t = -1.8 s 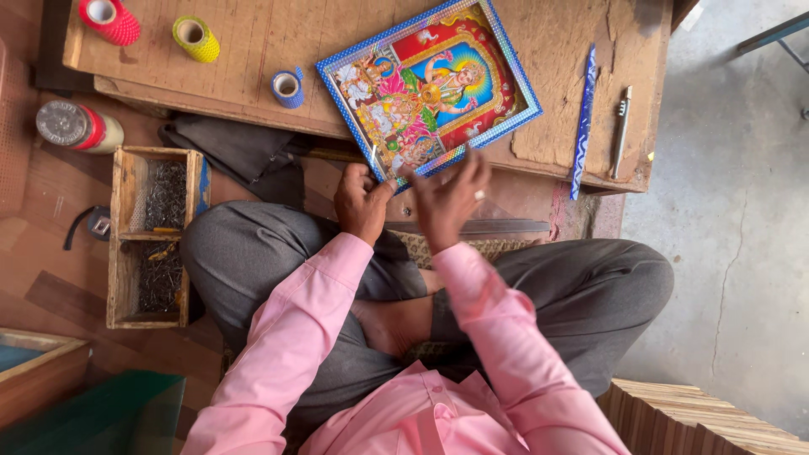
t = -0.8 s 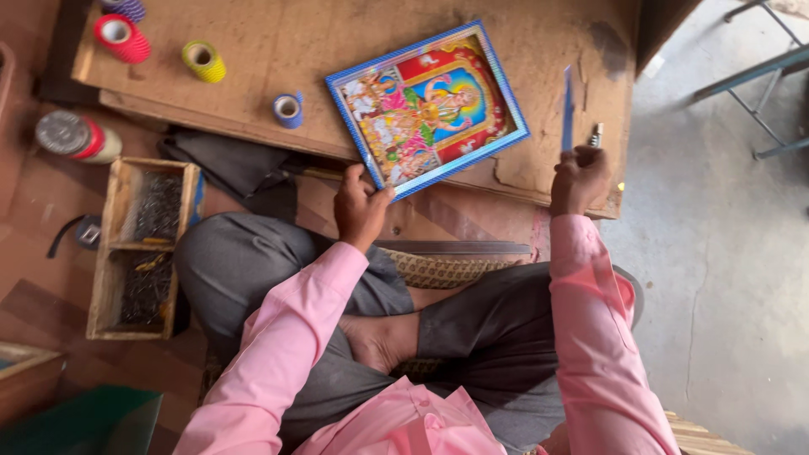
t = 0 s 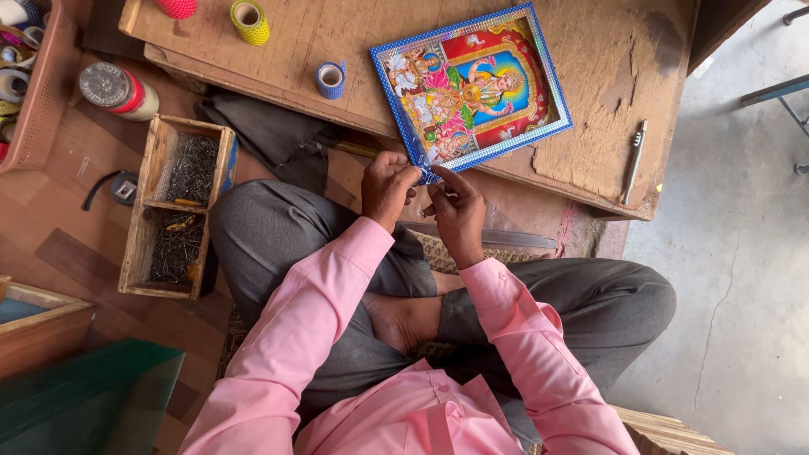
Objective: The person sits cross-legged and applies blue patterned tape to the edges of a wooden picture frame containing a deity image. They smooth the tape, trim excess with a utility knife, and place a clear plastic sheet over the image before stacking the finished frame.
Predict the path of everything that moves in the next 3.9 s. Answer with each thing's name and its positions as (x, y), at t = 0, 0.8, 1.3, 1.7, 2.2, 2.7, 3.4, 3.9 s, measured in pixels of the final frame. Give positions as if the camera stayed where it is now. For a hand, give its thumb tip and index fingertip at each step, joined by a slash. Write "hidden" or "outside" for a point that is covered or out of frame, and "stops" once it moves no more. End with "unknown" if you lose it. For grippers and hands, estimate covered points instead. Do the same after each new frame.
deity picture frame with blue taped edges: (470, 92) (472, 94) (472, 94) (489, 104) (456, 93) (457, 78) stops
long blue knife blade: (418, 154) (419, 159) (599, 150) stops
small roll of silver tape: hidden (403, 176) (405, 180) (423, 200) (430, 192) (437, 182) (441, 192) hidden
left hand: (417, 168)/(410, 163) (404, 154)/(408, 161) (408, 159)/(413, 165) (431, 180)/(439, 184) (419, 163)/(415, 161) (448, 191)/(436, 144) (457, 200)/(450, 170) (439, 178)/(421, 185)
right hand: (432, 186)/(432, 169) (432, 194)/(432, 176) (599, 151)/(615, 146) (463, 181)/(453, 178) (519, 158)/(517, 153) (505, 166)/(503, 158) (469, 193)/(464, 193) (540, 144)/(539, 142)

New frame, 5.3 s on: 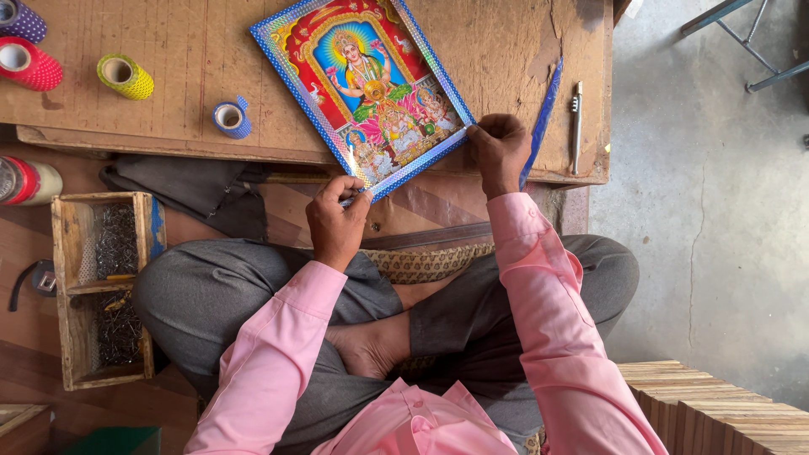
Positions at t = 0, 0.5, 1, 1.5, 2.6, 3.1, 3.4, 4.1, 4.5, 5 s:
long blue knife blade: (542, 123) (542, 123) (542, 123) (542, 123) (537, 126) (515, 115) (391, 154) (341, 174) stops
left hand: (368, 192)/(360, 184) (373, 190)/(361, 199) (371, 191)/(360, 195) (372, 190)/(357, 188) (374, 184)/(344, 169) (366, 186)/(340, 172) (358, 188)/(345, 177) (353, 189)/(349, 177) stops
right hand: (473, 125)/(482, 121) (472, 125)/(475, 121) (471, 123)/(473, 122) (472, 123)/(475, 120) (523, 130)/(545, 130) (521, 134)/(529, 123) (416, 193)/(418, 171) (376, 207)/(373, 183) stops

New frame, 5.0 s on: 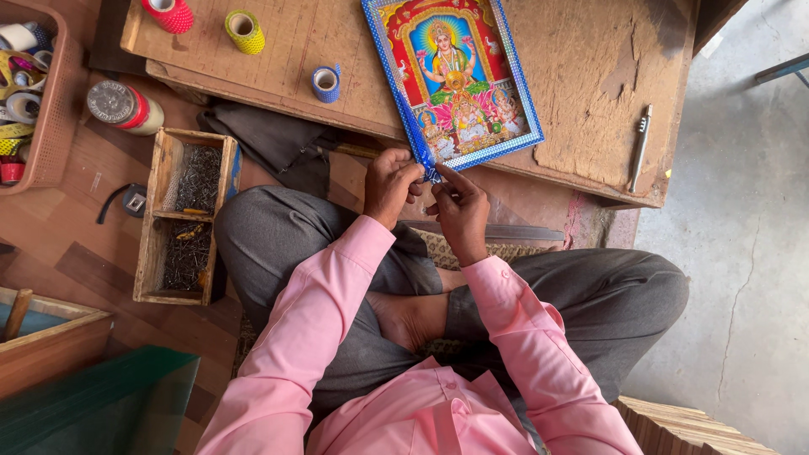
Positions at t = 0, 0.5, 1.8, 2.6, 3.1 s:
deity picture frame with blue taped edges: (451, 76) (451, 78) (458, 69) outside outside
long blue knife blade: (418, 142) (468, 135) (584, 128) stops
left hand: (421, 164)/(418, 158) (402, 142)/(397, 134) (441, 146)/(439, 150) (365, 88)/(378, 101) (402, 85)/(411, 96)
right hand: (436, 187)/(437, 166) (477, 177)/(476, 156) (497, 117)/(485, 116) outside outside

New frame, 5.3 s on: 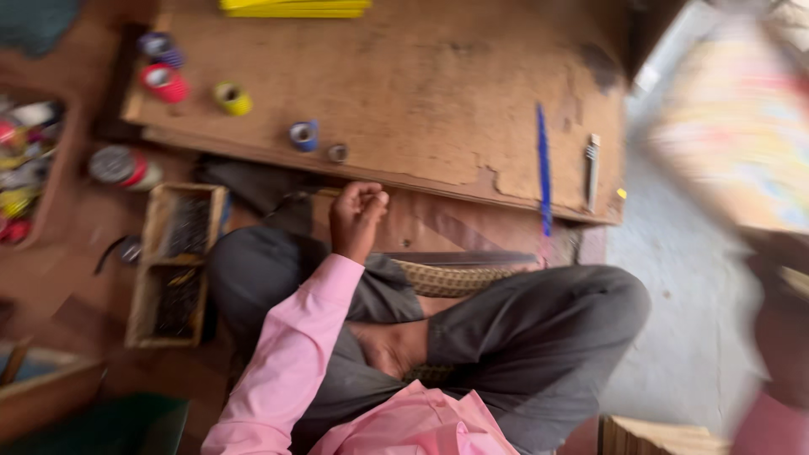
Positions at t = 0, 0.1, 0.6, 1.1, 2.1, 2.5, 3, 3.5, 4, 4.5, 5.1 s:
deity picture frame with bare wooden edges: (743, 133) (571, 109) (438, 125) (414, 131) (447, 131) (447, 131) (447, 131) (447, 131) (443, 128) (444, 129) (457, 128)
clear sheet: hidden hidden hidden outside (276, 133) (463, 114) (442, 131) (442, 131) (442, 130) (441, 131) (450, 130)
left hand: (383, 192)/(380, 186) (364, 204)/(357, 194) outside outside (51, 109)/(66, 122) (363, 93)/(358, 80) (391, 190)/(373, 131) (388, 190)/(378, 137) (383, 190)/(375, 148) (382, 187)/(373, 152) (396, 118)/(376, 108)
right hand: (731, 270)/(739, 264) (599, 206)/(601, 198) (464, 192)/(460, 183) (460, 185)/(462, 175) (468, 200)/(450, 176) (521, 191)/(517, 171) (510, 175)/(506, 162) (495, 183)/(522, 166) (496, 201)/(509, 177) (493, 203)/(508, 179) (486, 209)/(490, 203)

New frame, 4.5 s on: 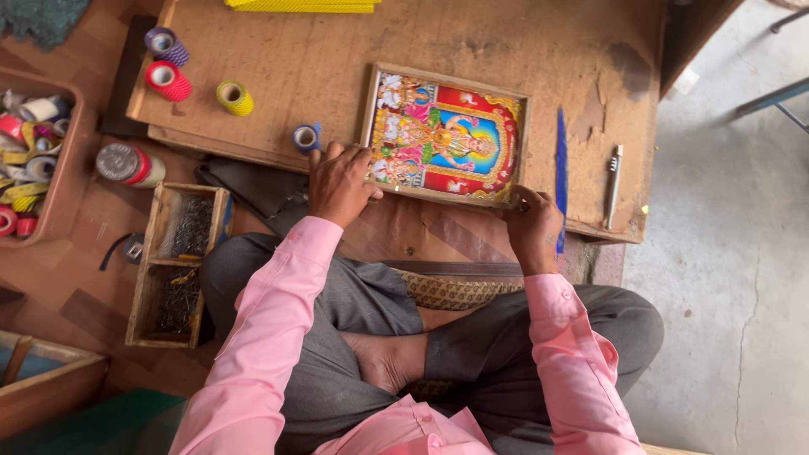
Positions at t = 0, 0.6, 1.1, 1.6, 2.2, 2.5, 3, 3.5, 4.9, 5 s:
deity picture frame with bare wooden edges: (445, 135) (460, 134) (461, 147) (444, 143) (439, 153) stops
clear sheet: (445, 135) (455, 134) (453, 150) (440, 142) (440, 142) (441, 145) hidden hidden (458, 198) (458, 195)
left hand: (378, 194)/(369, 156) (397, 119)/(376, 107) (422, 93)/(413, 54) (409, 179)/(394, 145) (422, 192)/(395, 153) (434, 216)/(452, 194) (665, 34)/(671, 31) unknown
right hand: (499, 213)/(516, 189) (490, 221)/(495, 213) (422, 261)/(429, 231) (479, 234)/(494, 203) (489, 214)/(500, 202) (507, 205)/(508, 194) (534, 198)/(534, 189) (647, 277)/(645, 262) (557, 298)/(542, 291) (554, 296)/(539, 285)

